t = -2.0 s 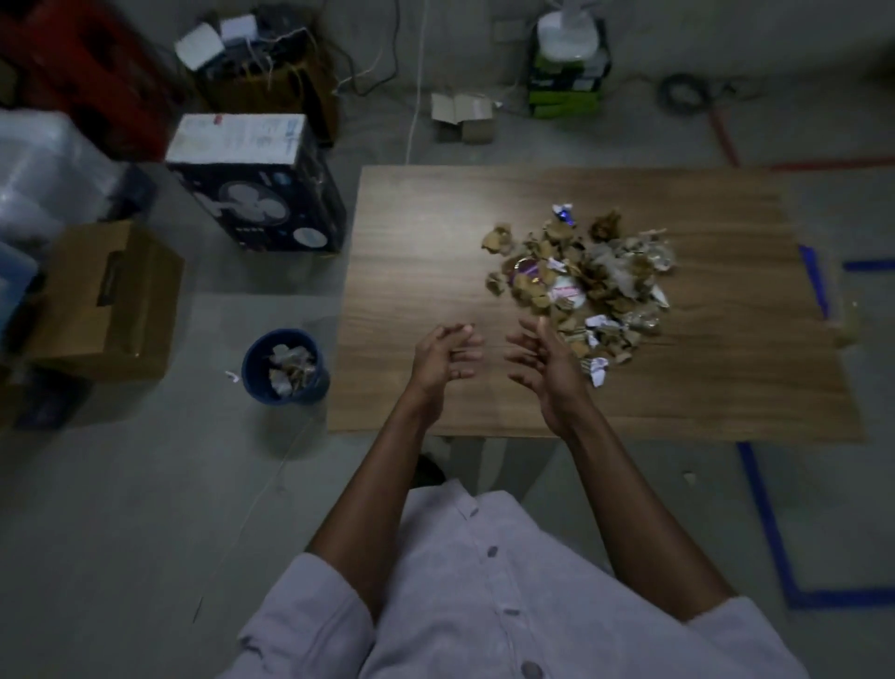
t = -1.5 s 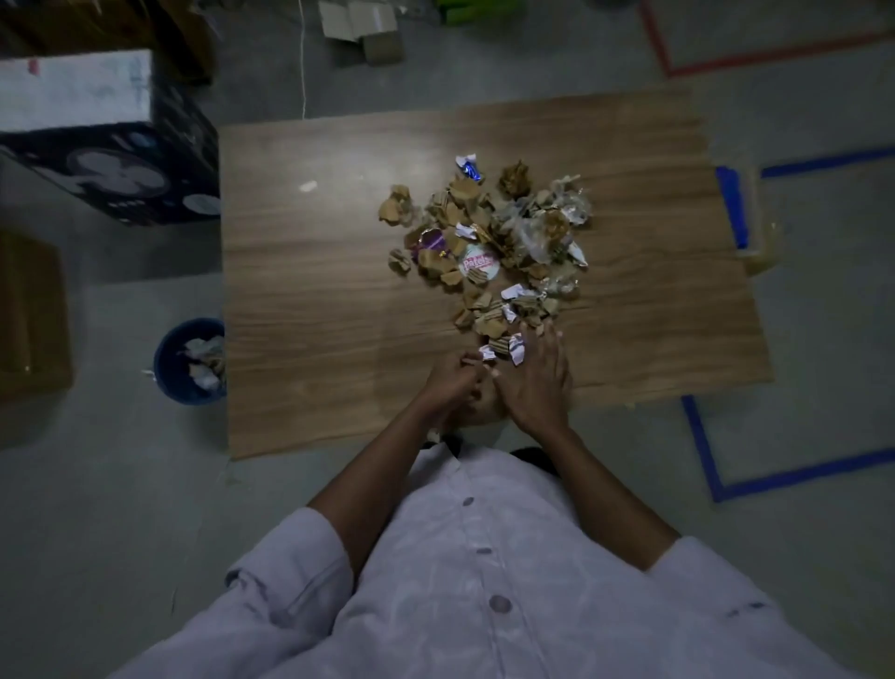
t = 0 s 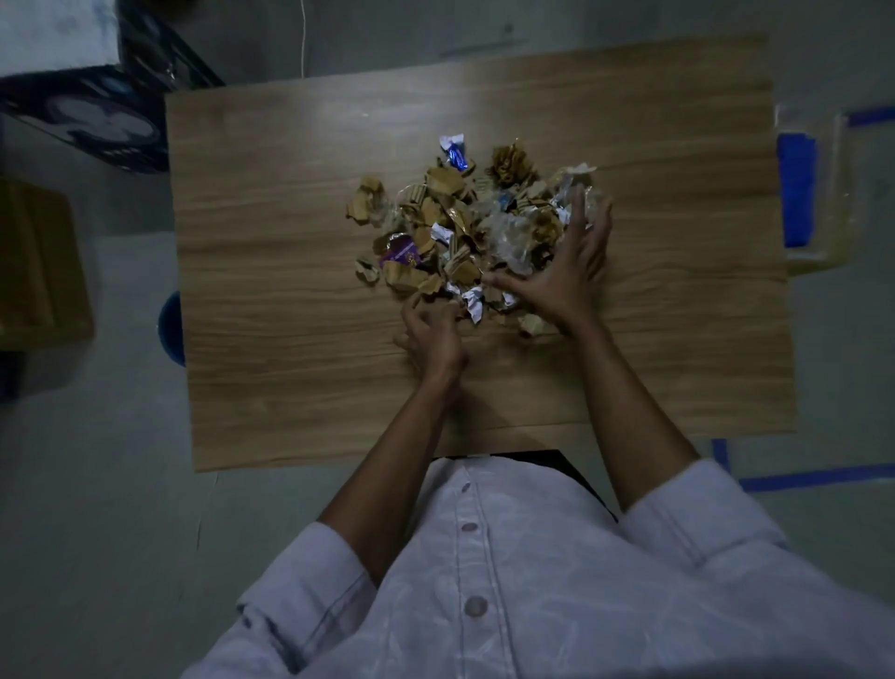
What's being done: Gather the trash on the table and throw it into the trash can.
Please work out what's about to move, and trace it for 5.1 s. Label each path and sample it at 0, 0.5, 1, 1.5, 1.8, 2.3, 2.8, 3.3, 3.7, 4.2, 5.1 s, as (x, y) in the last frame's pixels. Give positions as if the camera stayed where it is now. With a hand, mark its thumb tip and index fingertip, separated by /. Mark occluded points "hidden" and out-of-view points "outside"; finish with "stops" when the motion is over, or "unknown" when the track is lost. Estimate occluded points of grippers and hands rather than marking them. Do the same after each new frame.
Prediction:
bunch of cardboard scraps and clear plastic: (506, 255) (485, 257) (466, 278) (510, 270) (497, 269) (502, 236) (506, 226) (478, 221) (499, 237) (486, 266) (133, 382)
left hand: (458, 301)/(426, 295) (434, 247)/(440, 257) (435, 267)/(438, 255) (466, 306)/(506, 321) (455, 225)/(499, 228) (511, 202)/(501, 214) (475, 199)/(458, 216) (486, 208)/(470, 201) (500, 244)/(501, 243) (458, 254)/(482, 250) (14, 404)/(70, 379)
right hand: (484, 276)/(579, 194) (461, 251)/(508, 189) (475, 280)/(479, 242) (508, 239)/(517, 255) (485, 269)/(484, 288) (480, 266)/(492, 241) (495, 249)/(510, 191) (508, 199)/(491, 177) (521, 212)/(492, 227) (490, 254)/(479, 265) (116, 362)/(130, 365)

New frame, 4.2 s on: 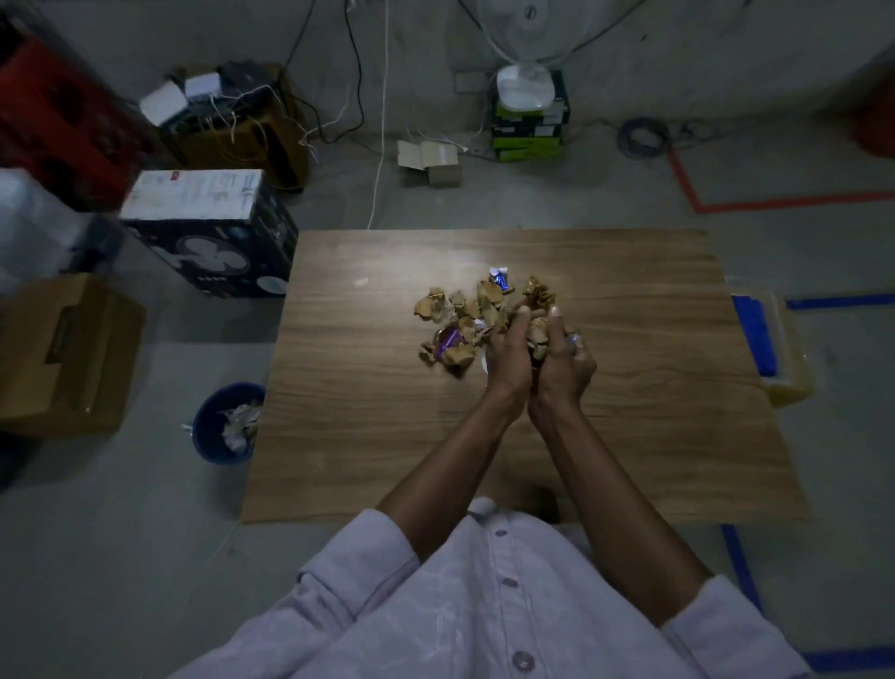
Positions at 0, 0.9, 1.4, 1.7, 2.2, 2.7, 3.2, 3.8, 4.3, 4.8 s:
bunch of cardboard scraps and clear plastic: (537, 336) (246, 404) (164, 404) (213, 418) (235, 424) (235, 424) (235, 424) (235, 424) (235, 424) hidden
bunch of cardboard scraps and shiny wrappers: (468, 319) (468, 319) (468, 319) (468, 319) (468, 319) (468, 319) (468, 319) (468, 319) (468, 319) (491, 325)
left hand: (528, 311)/(540, 316) (184, 389)/(220, 383) (110, 392)/(137, 380) (176, 408)/(194, 401) (175, 409)/(191, 408) (121, 348)/(145, 336) (452, 508)/(454, 402) (529, 476)/(540, 395) (495, 426)/(482, 397) (458, 345)/(456, 337)
right hand: (547, 317)/(536, 328) (247, 381)/(249, 390) (147, 382)/(156, 386) (199, 399)/(207, 398) (215, 386)/(222, 400) (166, 325)/(172, 333) (397, 464)/(395, 423) (487, 423)/(497, 426) (532, 418)/(592, 395) (501, 365)/(562, 343)

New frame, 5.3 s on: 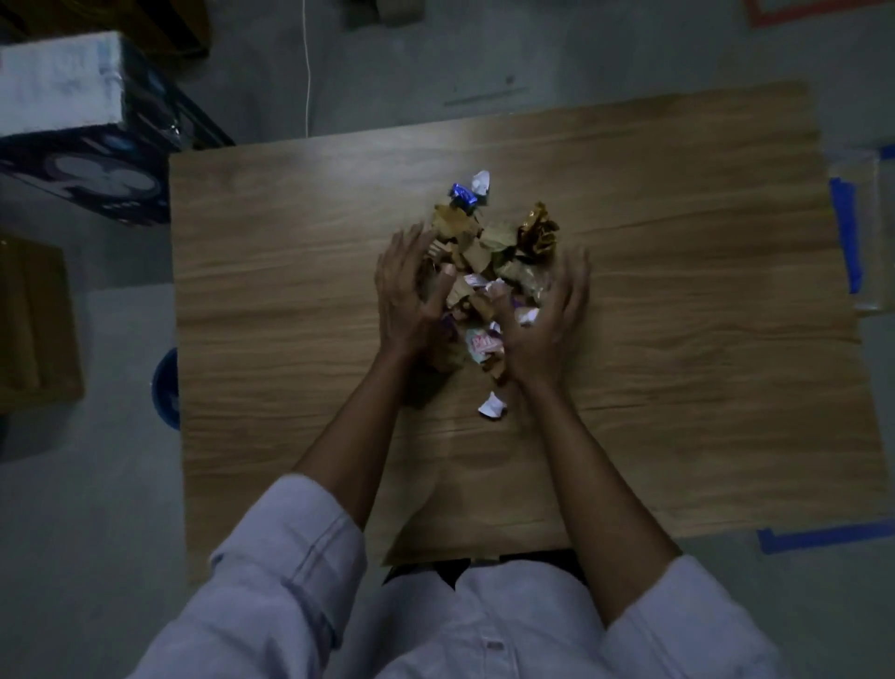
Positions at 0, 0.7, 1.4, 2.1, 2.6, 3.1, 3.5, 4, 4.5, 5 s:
bunch of cardboard scraps and shiny wrappers: (480, 273) (462, 271) (476, 294) (493, 310) (514, 311) (481, 305) (477, 306) (489, 294) (491, 290) (491, 299)
left hand: (448, 269)/(431, 239) (449, 208)/(423, 173) (502, 348)/(436, 285) (464, 283)/(431, 234) (487, 296)/(493, 265) (463, 304)/(466, 272) (467, 330)/(437, 301) (464, 276)/(438, 242) (459, 272)/(435, 242) (465, 278)/(442, 246)
right hand: (501, 281)/(561, 255) (432, 265)/(452, 192) (463, 249)/(475, 227) (484, 359)/(531, 293) (486, 330)/(551, 287) (461, 322)/(481, 283) (453, 318)/(480, 287) (491, 256)/(517, 218) (483, 283)/(503, 242) (485, 269)/(505, 215)

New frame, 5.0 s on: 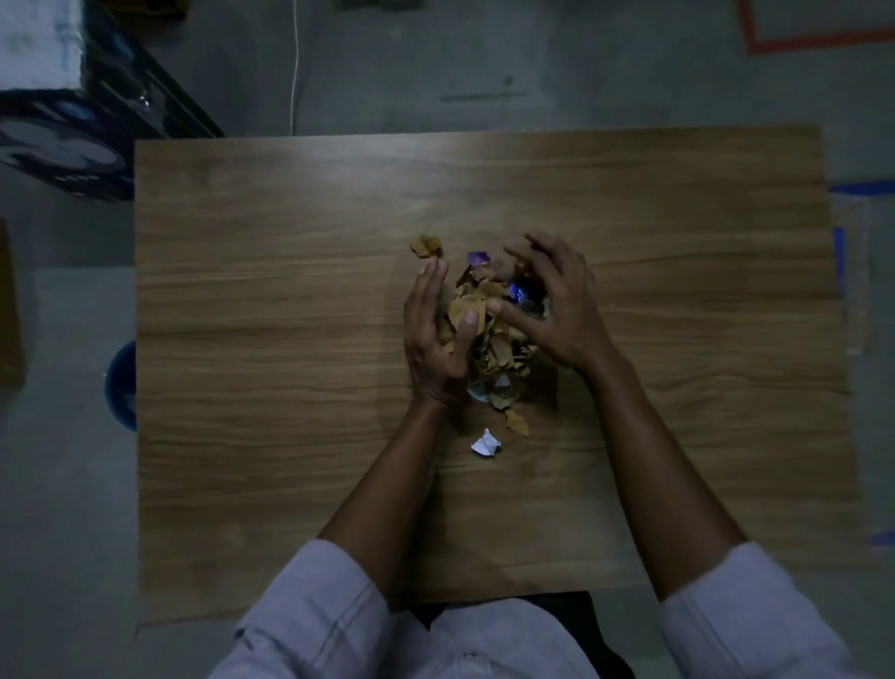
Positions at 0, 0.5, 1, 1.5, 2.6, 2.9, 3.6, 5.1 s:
bunch of cardboard scraps and shiny wrappers: (489, 325) (479, 331) (476, 337) (516, 334) (507, 530) (377, 546) (35, 454) (153, 383)
left hand: (469, 310)/(445, 271) (457, 302)/(456, 295) (444, 316)/(450, 300) (414, 336)/(441, 328) (493, 655)/(538, 617) outside outside (115, 393)/(110, 375)
right hand: (491, 302)/(514, 243) (451, 369)/(471, 300) (450, 354)/(458, 328) (474, 331)/(489, 341) unknown

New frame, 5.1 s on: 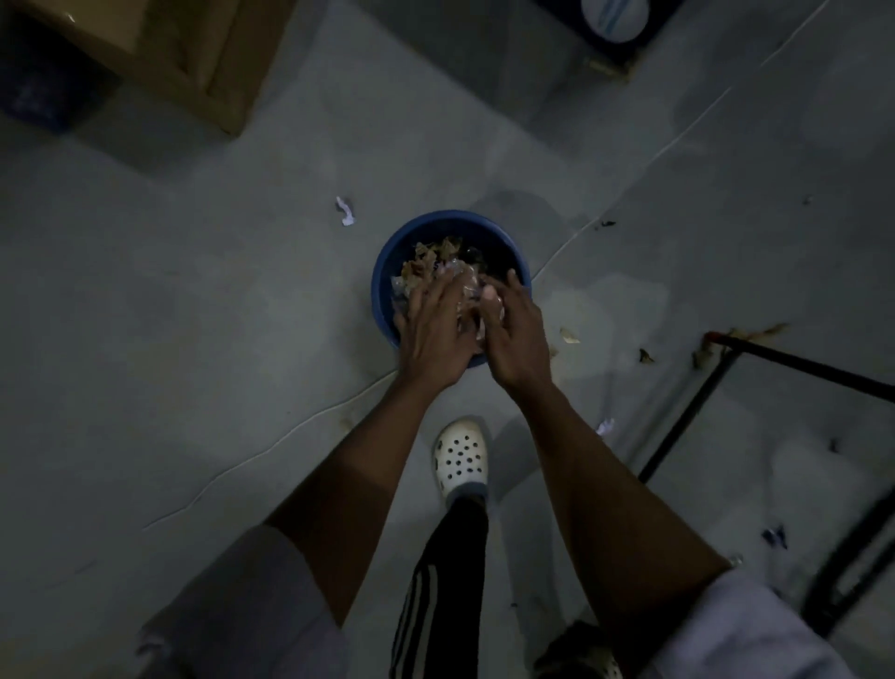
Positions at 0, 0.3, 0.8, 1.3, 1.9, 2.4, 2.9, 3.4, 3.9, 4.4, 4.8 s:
bunch of cardboard scraps and shiny wrappers: (459, 294) (440, 289) stops
left hand: (471, 313)/(464, 271) (749, 439)/(747, 411) unknown
right hand: (490, 288)/(477, 280) (826, 469)/(782, 410) unknown

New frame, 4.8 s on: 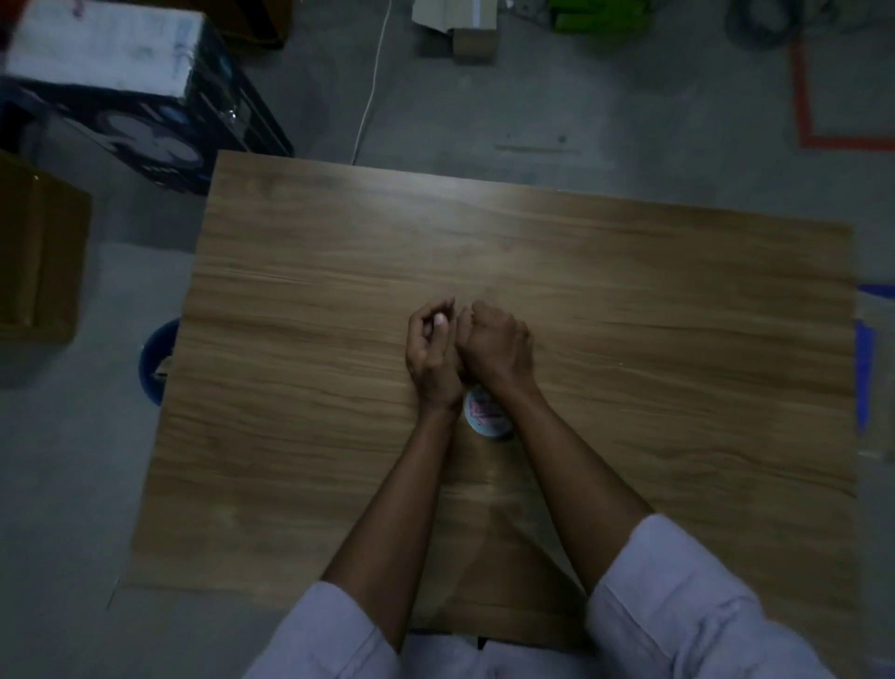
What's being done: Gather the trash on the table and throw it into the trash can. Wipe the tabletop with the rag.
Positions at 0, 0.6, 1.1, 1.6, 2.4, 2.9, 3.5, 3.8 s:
small bunch of scraps with purple wrapper: (464, 336) (393, 366) (201, 388) (165, 377) (198, 367) stops
left hand: (443, 311)/(446, 306) (366, 373)/(381, 352) (89, 396)/(89, 377) (59, 370)/(77, 356) (90, 360)/(117, 356) (74, 365)/(108, 354) (409, 603)/(425, 592) outside/(505, 605)
right hand: (469, 308)/(473, 323) (374, 349)/(359, 371) (104, 344)/(79, 392) (80, 363)/(81, 360) (141, 337)/(138, 348) (93, 361)/(95, 351) (477, 619)/(468, 596) outside/(546, 661)

